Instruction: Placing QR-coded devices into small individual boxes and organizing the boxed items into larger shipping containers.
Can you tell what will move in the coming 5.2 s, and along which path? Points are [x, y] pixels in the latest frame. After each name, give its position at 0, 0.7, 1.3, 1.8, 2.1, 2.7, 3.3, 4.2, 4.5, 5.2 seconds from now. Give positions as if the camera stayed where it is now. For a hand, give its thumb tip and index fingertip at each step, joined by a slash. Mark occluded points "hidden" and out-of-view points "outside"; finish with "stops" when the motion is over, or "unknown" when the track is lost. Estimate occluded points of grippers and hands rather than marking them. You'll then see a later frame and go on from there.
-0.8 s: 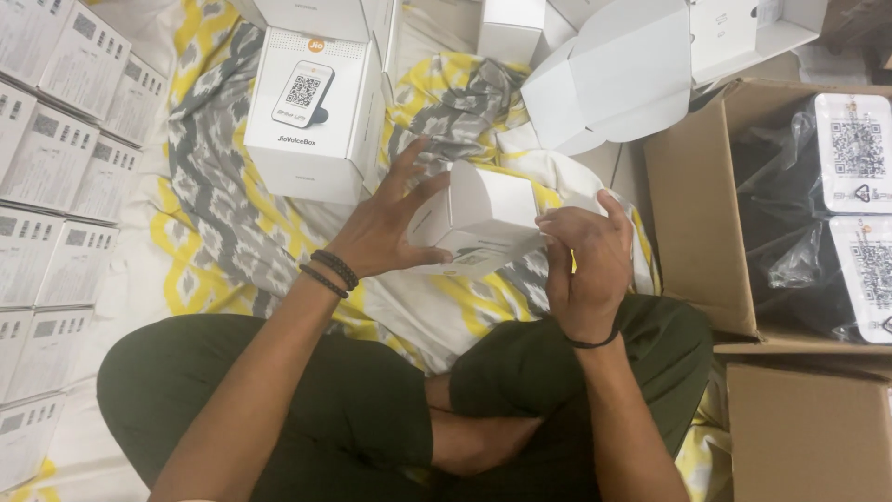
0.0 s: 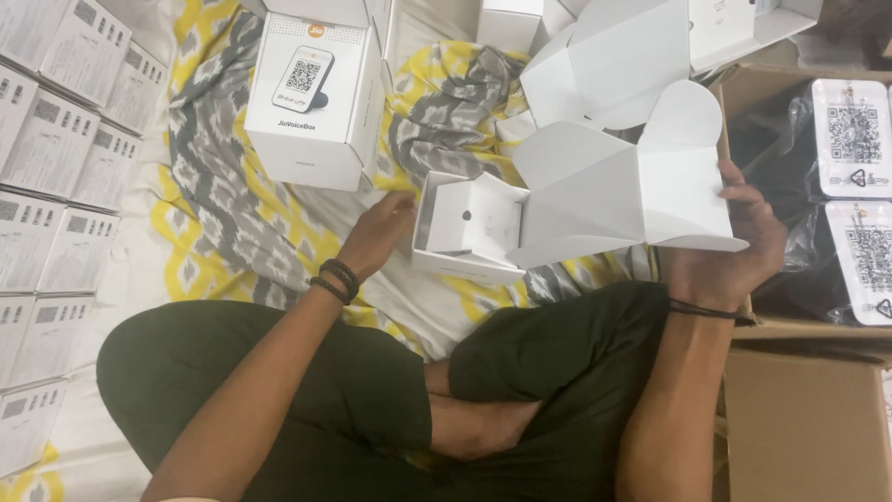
small white cardboard box with hinged lid: [481, 227] [483, 260] [484, 261] [478, 226] [481, 222] [487, 217] [479, 209] [492, 221] stops
plastic-wrapped QR-coded device: [864, 262] [864, 262] [864, 262] [864, 262] [864, 262] [864, 262] [864, 262] [827, 225] [869, 231] [525, 185]
left hand: [418, 214]/[416, 203] [449, 260]/[432, 209] [442, 251]/[419, 252] [437, 252]/[426, 252] [445, 262]/[427, 251] [456, 247]/[457, 212] [463, 219]/[461, 211] [784, 260]/[783, 233] [793, 240]/[788, 211] [534, 169]/[514, 134]
right hand: [769, 211]/[729, 196] [747, 216]/[761, 214] [621, 152]/[624, 91] [476, 250]/[473, 207] [484, 227]/[472, 204] [492, 215]/[488, 208] [480, 262]/[489, 218] [785, 261]/[849, 236] outside [532, 201]/[551, 191]

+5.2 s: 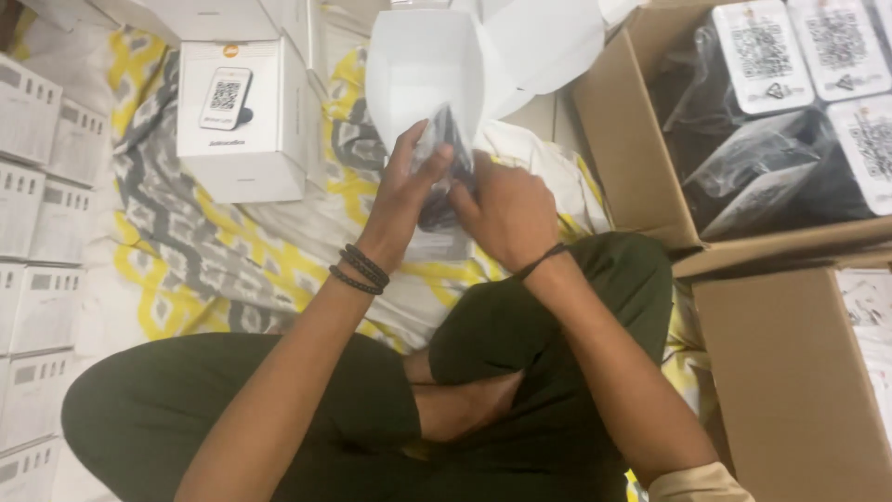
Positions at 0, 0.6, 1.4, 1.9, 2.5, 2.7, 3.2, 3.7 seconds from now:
plastic-wrapped QR-coded device: [446, 170] [421, 212] [425, 218] [435, 216] [425, 221] stops
QR code sticker card: hidden hidden hidden hidden hidden hidden [822, 409] [786, 260]
left hand: [442, 152]/[428, 124] [401, 185]/[408, 171] [413, 264]/[410, 210] [426, 255]/[426, 202] [881, 356]/outside [869, 381]/[859, 373] [871, 375]/[884, 359] [738, 229]/[736, 210]
right hand: [453, 184]/[473, 172] [428, 278]/[394, 231] [433, 278]/[427, 247] [457, 279]/[448, 253] outside [839, 433]/[859, 407] [842, 432]/[865, 420] outside

